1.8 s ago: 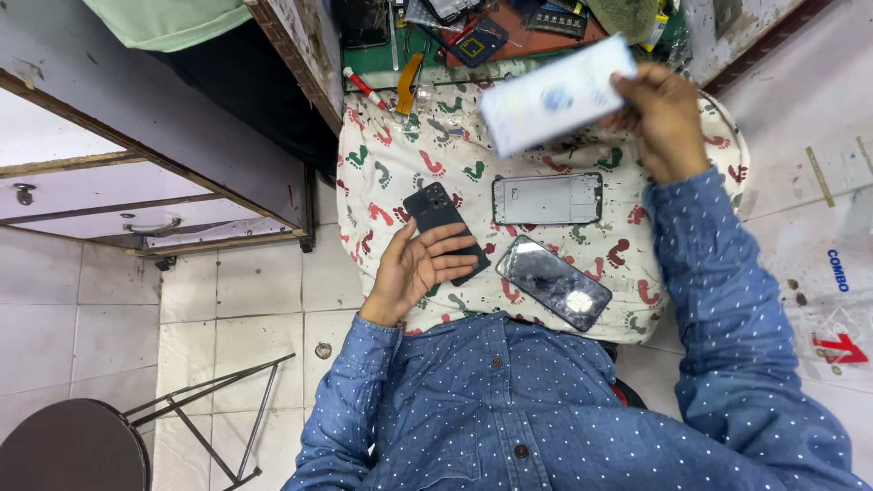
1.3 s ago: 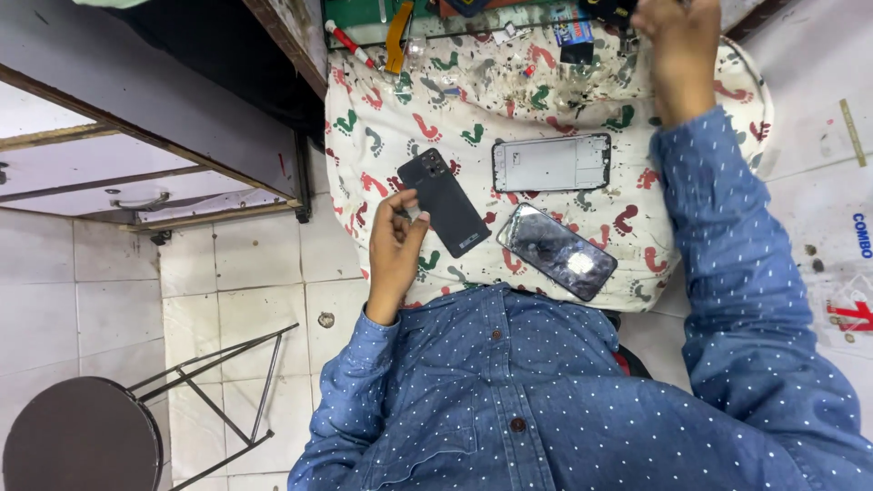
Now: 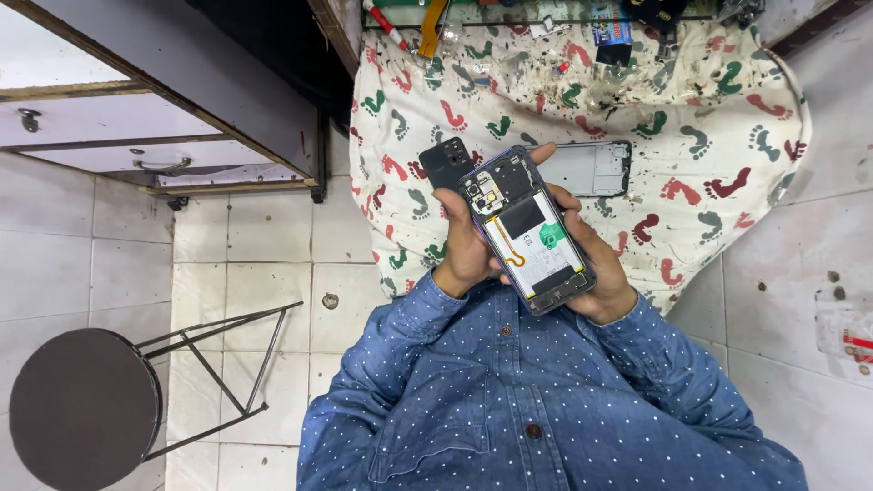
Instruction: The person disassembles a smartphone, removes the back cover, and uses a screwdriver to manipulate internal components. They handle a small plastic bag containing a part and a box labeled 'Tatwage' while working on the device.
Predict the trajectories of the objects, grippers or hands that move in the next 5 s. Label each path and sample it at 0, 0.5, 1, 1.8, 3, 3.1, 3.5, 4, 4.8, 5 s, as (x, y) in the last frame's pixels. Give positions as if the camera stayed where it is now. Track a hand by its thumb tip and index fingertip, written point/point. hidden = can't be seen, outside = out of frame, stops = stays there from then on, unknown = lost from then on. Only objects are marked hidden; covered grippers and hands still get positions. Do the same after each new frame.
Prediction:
blue-edged smartphone without back cover: (527, 230) (485, 207) (490, 217) (503, 226) (492, 219) (491, 220) (488, 227) (505, 245) (518, 247) (509, 246)
left hand: (431, 194)/(546, 155) (400, 180)/(488, 137) (485, 188)/(487, 163) (528, 208)/(507, 182) (472, 160)/(483, 160) (466, 159)/(482, 158) (478, 178)/(473, 176) (503, 226)/(492, 206) (519, 221)/(505, 208) (513, 217)/(500, 206)
right hand: (578, 215)/(532, 203) (532, 253)/(513, 220) (529, 236)/(530, 218) (524, 262)/(525, 205) (522, 282)/(525, 258) (522, 283)/(523, 257) (515, 286)/(511, 242) (528, 249)/(521, 206) (538, 259)/(511, 191) (534, 249)/(499, 187)

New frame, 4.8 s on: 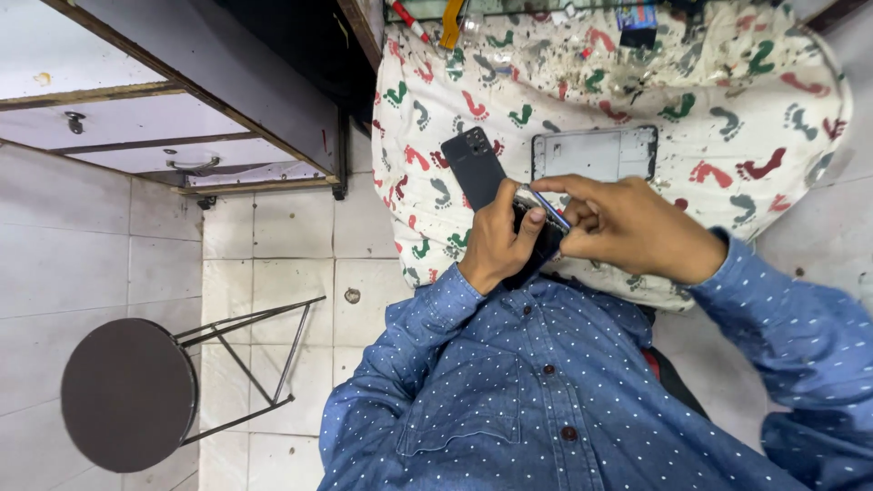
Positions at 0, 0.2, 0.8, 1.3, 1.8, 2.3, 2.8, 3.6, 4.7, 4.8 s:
blue-edged smartphone without back cover: (537, 235) (529, 235) (528, 238) (517, 218) (504, 221) (495, 220) (513, 230) (510, 256) (517, 251) (520, 250)
thin metal pry tool: hidden hidden hidden outside outside (505, 33) (635, 251) (651, 287) (640, 252) (645, 265)
left hand: (538, 209)/(523, 197) (533, 205)/(518, 195) (532, 202)/(517, 195) (482, 172)/(490, 187) (469, 179)/(478, 189) (476, 193)/(483, 176) (506, 227)/(499, 223) (517, 265)/(500, 248) (529, 262)/(520, 247) (531, 261)/(524, 245)
right hand: (559, 245)/(530, 179) (555, 235)/(518, 175) (549, 231)/(513, 177) (564, 103)/(559, 130) outside outside (593, 249)/(619, 243) (586, 276)/(617, 265) (584, 256)/(607, 253) (584, 263)/(604, 260)

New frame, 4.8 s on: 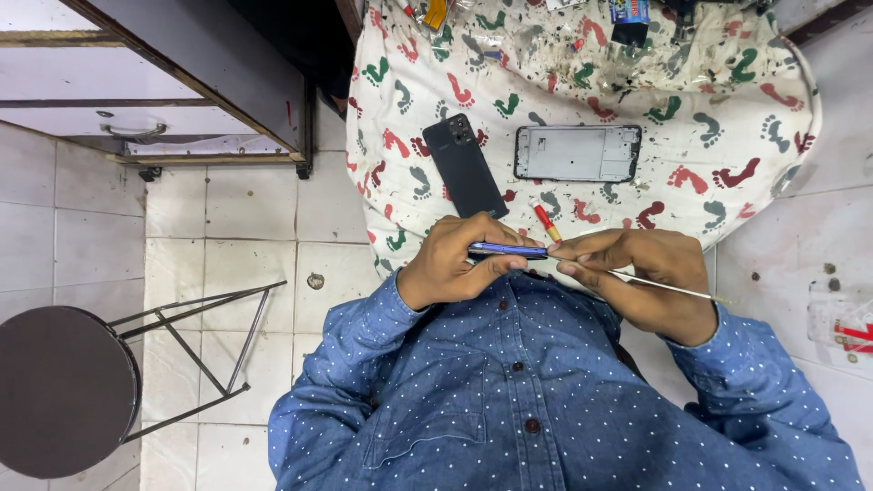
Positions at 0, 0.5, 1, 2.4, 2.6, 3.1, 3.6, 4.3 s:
blue-edged smartphone without back cover: (509, 251) (514, 250) (521, 268) (521, 296) (523, 298) (522, 290) (501, 265) (473, 265)
thin metal pry tool: (641, 280) (642, 297) (672, 283) (615, 262) (613, 257) (659, 282) (696, 229) (603, 252)
left hand: (520, 263)/(513, 246) (528, 263)/(518, 246) (529, 285)/(523, 264) (522, 319)/(525, 297) (524, 320)/(526, 297) (527, 311)/(529, 291) (510, 274)/(506, 259) (486, 246)/(486, 235)
right hand: (574, 269)/(593, 267) (571, 270)/(580, 265) (601, 281)/(621, 267) (587, 277)/(573, 274) (585, 275)/(574, 275) (615, 307)/(603, 306) (684, 236)/(667, 223) (605, 277)/(600, 260)

